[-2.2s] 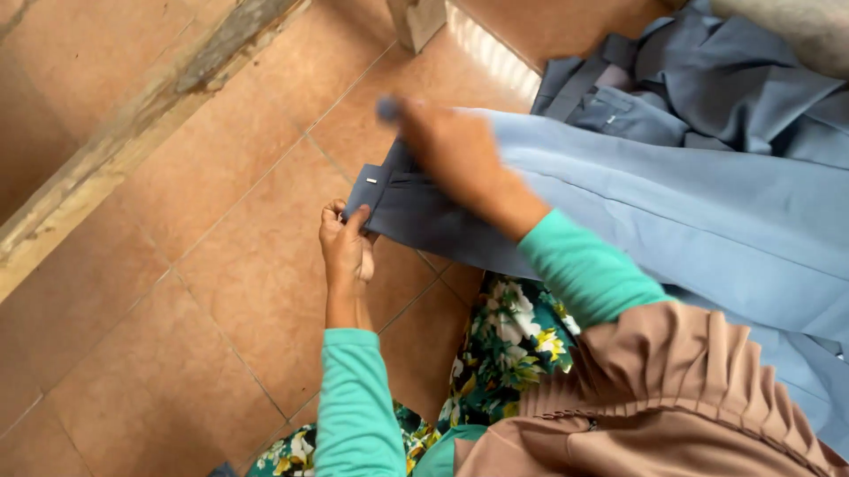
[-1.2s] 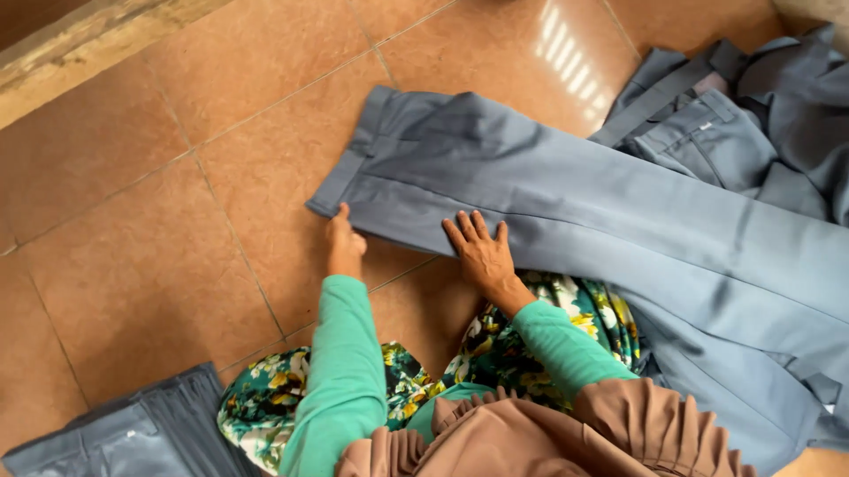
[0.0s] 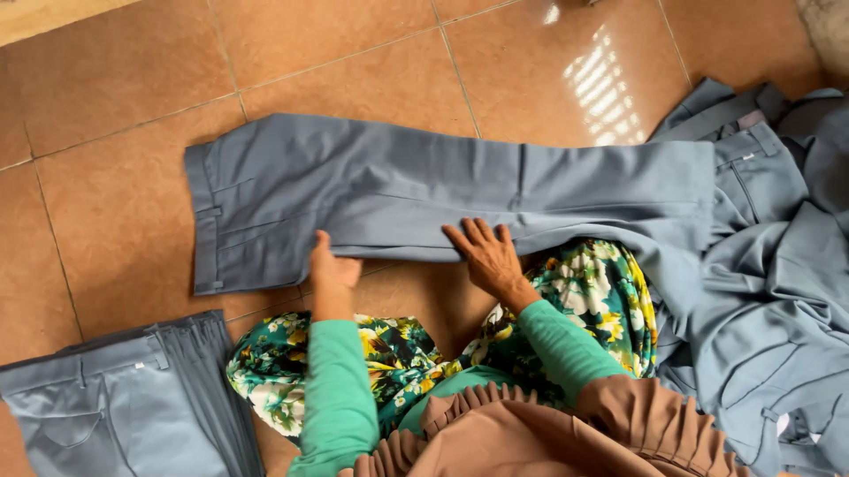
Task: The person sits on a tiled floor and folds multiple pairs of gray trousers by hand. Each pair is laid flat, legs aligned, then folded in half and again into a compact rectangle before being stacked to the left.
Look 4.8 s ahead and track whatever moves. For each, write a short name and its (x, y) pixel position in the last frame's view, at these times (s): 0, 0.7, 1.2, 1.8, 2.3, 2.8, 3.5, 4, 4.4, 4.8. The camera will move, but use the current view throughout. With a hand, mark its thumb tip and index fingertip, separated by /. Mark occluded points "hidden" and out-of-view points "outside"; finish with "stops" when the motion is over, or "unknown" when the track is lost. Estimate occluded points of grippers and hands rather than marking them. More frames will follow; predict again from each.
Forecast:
gray trousers: (444, 199) (337, 199) (336, 193) (321, 164) (331, 157) (338, 174) (325, 197) (338, 204) (339, 206) (346, 207)
left hand: (315, 230)/(335, 233) (273, 271)/(246, 277) (294, 244)/(269, 239) (265, 226)/(231, 232) (261, 269)/(238, 250) (306, 236)/(316, 245) (236, 247)/(247, 239) (317, 254)/(323, 254) (314, 252)/(317, 259) (314, 254)/(314, 257)
right hand: (473, 257)/(446, 227) (497, 226)/(469, 186) (535, 209)/(553, 191) (562, 137)/(575, 135) (600, 156)/(607, 155) (574, 139)/(558, 128) (448, 138)/(445, 149) (548, 227)/(547, 233) (578, 172)/(578, 176) (587, 206)/(595, 196)

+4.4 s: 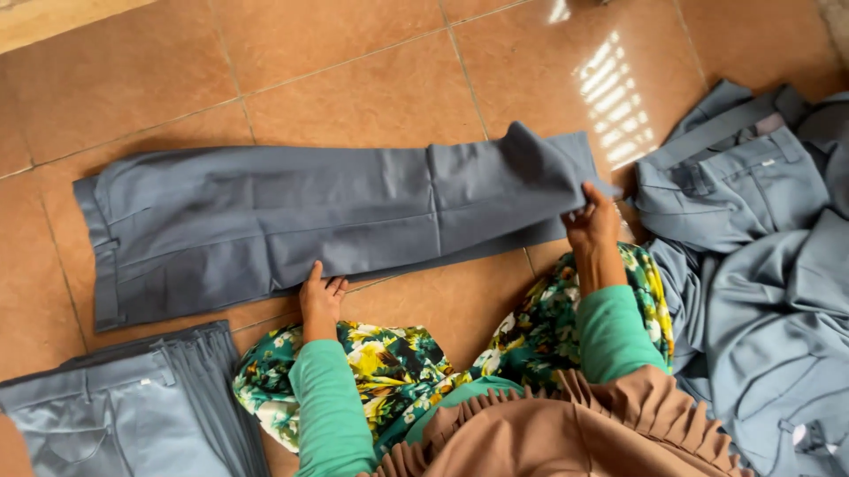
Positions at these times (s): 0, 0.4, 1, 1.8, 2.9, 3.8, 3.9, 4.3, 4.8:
gray trousers: (345, 215) (352, 216) (353, 223) (370, 213) (392, 211) (353, 224) stops
left hand: (320, 261)/(323, 268) (320, 263)/(319, 265) (313, 275)/(309, 286) (426, 267)/(419, 245) (456, 258)/(442, 210) (371, 251)/(376, 238) (335, 236)/(360, 238) (383, 235)/(379, 227) (349, 209)/(348, 193)
right hand: (590, 180)/(589, 183) (597, 215)/(606, 204) (592, 198)/(607, 196) (624, 174)/(637, 155) (673, 140)/(660, 92) (389, 251)/(388, 201) (427, 237)/(429, 207) (518, 164)/(499, 157) (491, 135)/(493, 167)

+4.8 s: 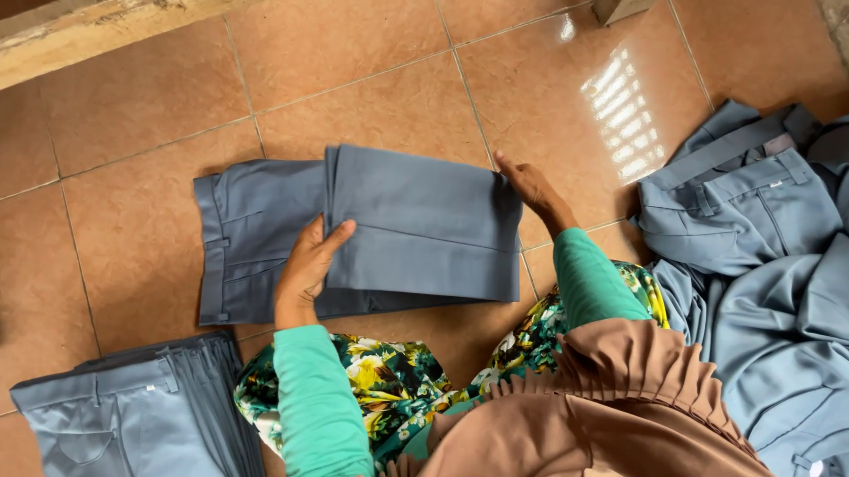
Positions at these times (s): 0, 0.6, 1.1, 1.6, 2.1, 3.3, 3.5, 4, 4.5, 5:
gray trousers: (361, 236) (373, 240) (367, 235) (372, 245) (374, 247) (421, 243) (420, 241) (427, 244) (375, 276) (425, 235)
left hand: (352, 224)/(351, 208) (502, 195)/(483, 181) (385, 232)/(366, 227) (384, 267)/(367, 252) (387, 283)/(380, 254) (361, 270)/(359, 280) (370, 277)/(368, 275) (392, 305)/(367, 302) (379, 281)/(337, 266) (354, 286)/(343, 281)
right hand: (493, 153)/(496, 184) (416, 325)/(408, 314) (499, 262)/(497, 268) (511, 302)/(509, 311) (531, 257)/(552, 241) (429, 257)/(431, 230) (470, 272)/(475, 241) (480, 318)/(479, 269) (474, 311)/(473, 310) (502, 294)/(512, 268)

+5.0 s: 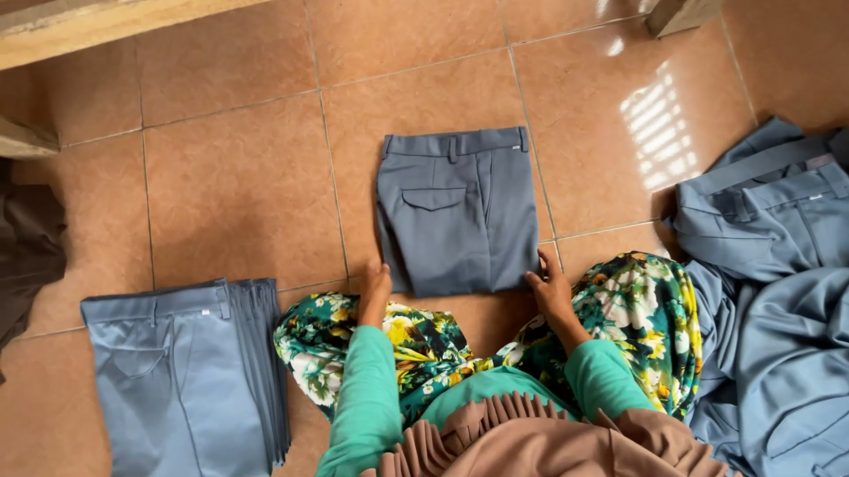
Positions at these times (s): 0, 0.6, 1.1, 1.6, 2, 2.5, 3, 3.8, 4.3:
left hand: (384, 255)/(374, 251) (425, 271)/(420, 264) (410, 277)/(412, 276) (427, 265)/(422, 264) (438, 275)/(441, 282) (400, 265)/(393, 268) (408, 256)/(402, 273) (400, 219)/(392, 234) (399, 266)/(389, 275)
right hand: (528, 272)/(540, 250) (542, 253)/(545, 253) (536, 263)/(539, 261) (557, 249)/(561, 253) (543, 259)/(544, 258) (556, 240)/(557, 240) (535, 256)/(543, 258) (543, 217)/(547, 219) (541, 251)/(549, 255)

